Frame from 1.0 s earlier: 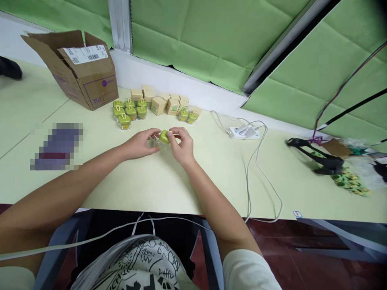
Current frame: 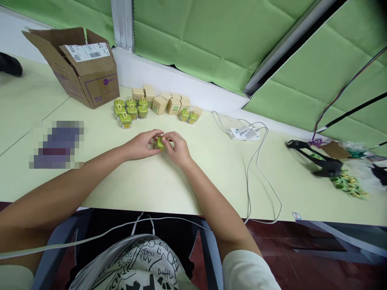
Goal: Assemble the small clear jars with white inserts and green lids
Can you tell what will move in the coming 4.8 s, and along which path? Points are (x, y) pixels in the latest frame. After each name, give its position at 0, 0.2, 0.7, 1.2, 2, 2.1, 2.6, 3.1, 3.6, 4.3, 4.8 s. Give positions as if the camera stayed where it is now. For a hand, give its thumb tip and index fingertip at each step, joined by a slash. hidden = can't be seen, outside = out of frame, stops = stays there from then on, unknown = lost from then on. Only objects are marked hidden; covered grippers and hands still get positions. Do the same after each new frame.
green lid with loop: (160, 143) (160, 144) (160, 143) (161, 143) (160, 143) (161, 144) (160, 144) (161, 143) (162, 143) (161, 142) (170, 135)
small clear jar: (160, 147) (160, 148) (160, 148) (161, 148) (160, 148) (161, 148) (160, 149) (160, 149) (162, 149) (161, 148) (169, 140)
left hand: (161, 151)/(164, 136) (158, 145)/(156, 135) (155, 133)/(137, 138) (155, 132)/(146, 131) (159, 144)/(160, 139) (160, 145)/(162, 141) stops
right hand: (162, 138)/(161, 141) (161, 139)/(161, 141) (161, 139)/(160, 141) (171, 131)/(179, 139) (161, 140)/(161, 141) (161, 140)/(161, 141) (161, 139)/(161, 141) (161, 141)/(162, 139) (166, 140)/(164, 138) (162, 139)/(163, 142) (173, 131)/(174, 134)

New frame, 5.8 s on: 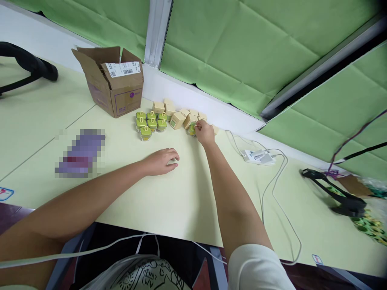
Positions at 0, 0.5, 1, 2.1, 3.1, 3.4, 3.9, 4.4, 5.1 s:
green lid with loop: (162, 123) (162, 122) (167, 129) (190, 154) (186, 154) (187, 154) (185, 156) hidden hidden
small clear jar: (161, 128) (161, 127) (166, 134) (169, 150) (172, 155) (171, 156) (170, 157) hidden hidden
left hand: (177, 165)/(178, 163) (176, 164)/(176, 165) (172, 153)/(173, 154) (172, 156)/(171, 142) (182, 158)/(184, 148) (178, 158)/(185, 150) (180, 158)/(184, 151) stops
right hand: (197, 128)/(195, 125) (162, 122)/(162, 118) (172, 127)/(168, 127) (194, 150)/(195, 150) (188, 153)/(186, 152) (184, 152)/(185, 148) (184, 155)/(183, 150) stops

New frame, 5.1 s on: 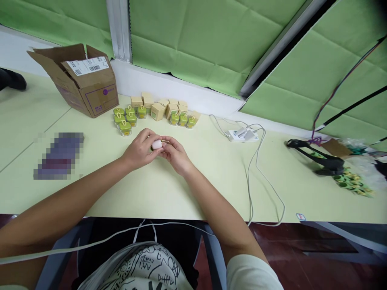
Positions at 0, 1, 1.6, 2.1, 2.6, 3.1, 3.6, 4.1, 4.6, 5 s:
green lid with loop: hidden (163, 143) (170, 142) (170, 141) (171, 141) (171, 141) (170, 141) (162, 145) (161, 144) (161, 142)
small clear jar: hidden (146, 142) (150, 137) (150, 133) (151, 132) (151, 132) (151, 132) hidden hidden hidden
white rounded insert: (157, 145) (151, 135) (151, 140) (145, 137) (148, 143) (148, 142) (148, 142) hidden hidden hidden
left hand: (160, 147)/(161, 141) (156, 138)/(154, 132) (154, 133)/(153, 140) (152, 133)/(148, 135) (153, 148)/(153, 139) (149, 145)/(153, 136) (145, 142)/(152, 135) (163, 153)/(165, 137) (162, 150)/(164, 136) (162, 150)/(163, 135)
right hand: (160, 143)/(159, 138) (166, 138)/(163, 138) (174, 137)/(169, 137) (174, 137)/(170, 137) (175, 137)/(171, 137) (175, 137)/(171, 137) (174, 138)/(169, 139) (167, 139)/(163, 140) (166, 138)/(161, 142) (163, 142)/(164, 141)

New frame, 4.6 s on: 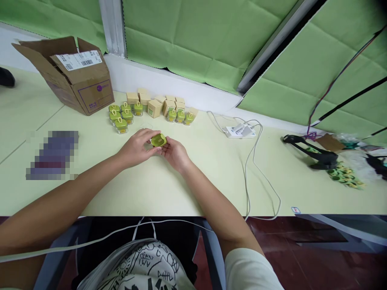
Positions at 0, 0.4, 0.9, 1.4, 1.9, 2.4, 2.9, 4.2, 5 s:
green lid with loop: (158, 141) (158, 140) (158, 139) (158, 139) (156, 138) (157, 139) (160, 141) (161, 148) (160, 149)
left hand: (160, 148)/(162, 134) (159, 147)/(160, 132) (159, 146)/(160, 132) (159, 147)/(158, 133) (157, 144)/(159, 136) (155, 141)/(156, 140) (154, 143)/(154, 143) (154, 142)/(156, 142) (154, 143)/(156, 139)
right hand: (163, 135)/(159, 139) (160, 139)/(161, 139) (160, 139)/(162, 138) (161, 138)/(162, 137) (160, 136)/(160, 135) (158, 138)/(158, 137) (164, 140)/(161, 136) (164, 144)/(162, 144) (158, 142)/(157, 144)

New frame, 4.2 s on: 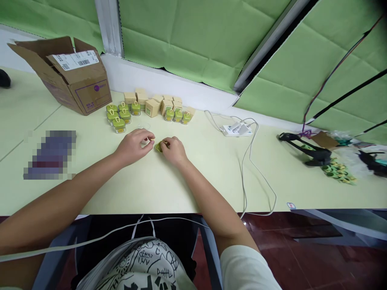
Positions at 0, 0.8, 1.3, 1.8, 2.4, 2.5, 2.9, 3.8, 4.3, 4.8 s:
left hand: (152, 141)/(154, 141) (151, 142)/(153, 138) (152, 141)/(153, 136) (149, 140)/(152, 135) (141, 128)/(125, 132) (140, 125)/(121, 129) (137, 125)/(120, 131) (145, 135)/(129, 142) (159, 155)/(161, 149) (160, 153)/(161, 141)
right hand: (162, 143)/(160, 143) (155, 141)/(154, 143) (158, 138)/(159, 140) (167, 135)/(167, 133) (172, 136)/(171, 138) (174, 133)/(178, 136) (178, 134)/(187, 139) (169, 141)/(165, 141) (171, 139)/(167, 140) (167, 135)/(167, 135)

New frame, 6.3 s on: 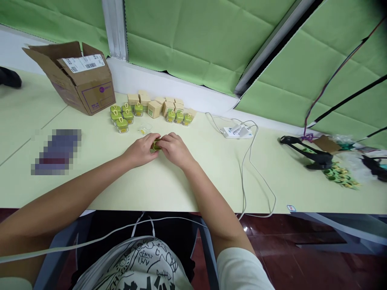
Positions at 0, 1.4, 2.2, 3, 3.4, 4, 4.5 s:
green lid with loop: (155, 146) (158, 144) (158, 146) (154, 133) stops
left hand: (156, 151)/(160, 141) (157, 151)/(159, 140) (158, 152)/(162, 143) (159, 139)/(151, 130) stops
right hand: (160, 145)/(154, 147) (158, 143)/(159, 139) (158, 145)/(158, 144) (158, 140)/(158, 137) (159, 137)/(161, 137) stops

